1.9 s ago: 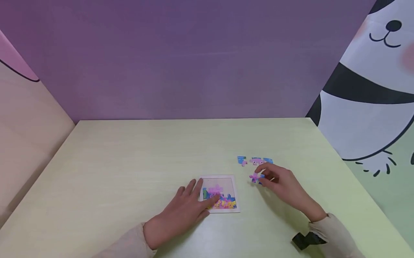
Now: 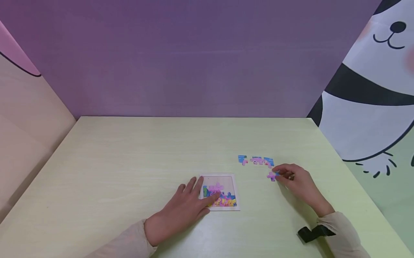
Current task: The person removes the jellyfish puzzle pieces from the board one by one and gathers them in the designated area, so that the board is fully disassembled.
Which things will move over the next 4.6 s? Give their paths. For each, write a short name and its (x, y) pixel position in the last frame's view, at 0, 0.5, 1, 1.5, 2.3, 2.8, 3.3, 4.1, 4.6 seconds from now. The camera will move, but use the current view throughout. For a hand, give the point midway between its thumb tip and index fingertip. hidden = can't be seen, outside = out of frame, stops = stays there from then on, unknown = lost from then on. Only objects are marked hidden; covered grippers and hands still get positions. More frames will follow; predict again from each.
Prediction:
pink cross-shaped puzzle piece: (219, 188) (219, 188) (219, 188) (219, 188) (219, 188) (219, 188) (219, 187) (222, 183) (231, 180)
right hand: (280, 172) (275, 171) (246, 175) (228, 185) (226, 187) (227, 187) (227, 184) (230, 178) (238, 176)

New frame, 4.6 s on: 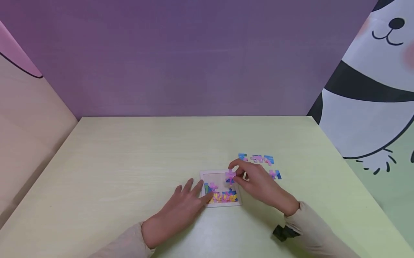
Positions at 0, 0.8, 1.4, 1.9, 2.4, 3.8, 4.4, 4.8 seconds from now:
pink cross-shaped puzzle piece: (230, 177) (256, 166) (258, 170) (258, 172) stops
right hand: (238, 173) (262, 163) (265, 166) (265, 169) (265, 170) (218, 185) stops

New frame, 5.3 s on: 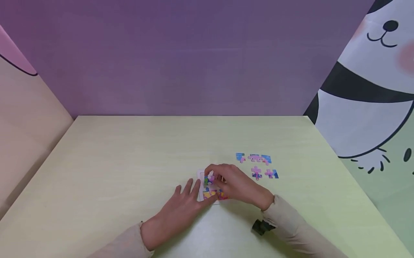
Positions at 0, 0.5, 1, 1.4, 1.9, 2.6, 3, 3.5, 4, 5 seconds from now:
green and pink puzzle edge piece: (210, 180) (213, 177) (222, 175) (233, 170) (238, 167) (241, 169) stops
right hand: (217, 178) (221, 175) (229, 173) (239, 169) (245, 167) (247, 168) (248, 168) (245, 169) (236, 180) (235, 189)

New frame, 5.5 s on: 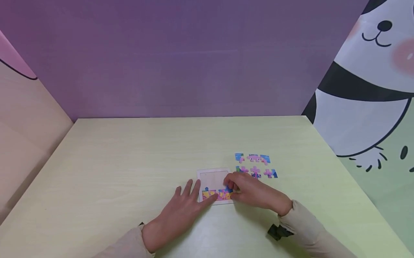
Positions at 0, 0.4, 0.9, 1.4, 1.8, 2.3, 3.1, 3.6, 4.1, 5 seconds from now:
blue and yellow puzzle corner piece: (228, 193) (228, 192) (232, 192) (251, 188) (268, 190) (275, 187) stops
left hand: (213, 197) (212, 196) (213, 197) (212, 196) (212, 196) (212, 196) (212, 196) (212, 196) (211, 196) (208, 189)
right hand: (235, 189) (235, 190) (241, 185) (258, 182) (273, 183) (279, 181) (280, 186) (278, 183) (256, 183) (222, 190)

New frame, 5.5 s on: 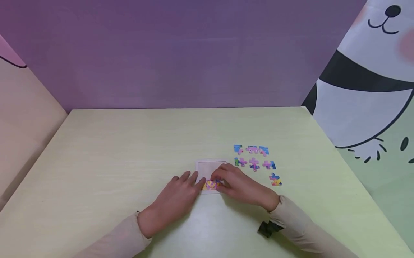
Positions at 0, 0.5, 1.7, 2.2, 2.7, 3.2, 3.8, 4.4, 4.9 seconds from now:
yellow and pink puzzle edge piece: (214, 185) (214, 185) (215, 184) (223, 176) (245, 176) (254, 177) stops
right hand: (221, 184) (221, 184) (223, 180) (231, 174) (253, 174) (261, 176) (262, 176) (263, 178) (263, 173)

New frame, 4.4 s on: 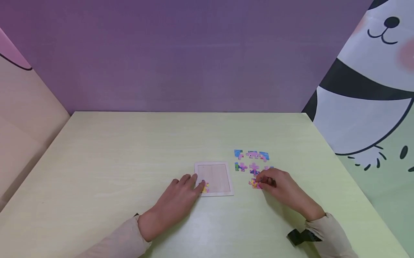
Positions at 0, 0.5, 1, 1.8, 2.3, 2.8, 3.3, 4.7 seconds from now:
yellow-orange puzzle corner piece with blue tab: (205, 188) (205, 188) (205, 188) (205, 188) (205, 188) (205, 187) (205, 187) (224, 184)
right hand: (264, 183) (263, 178) (250, 176) (214, 180) (214, 182) (214, 183) (215, 182) (233, 179)

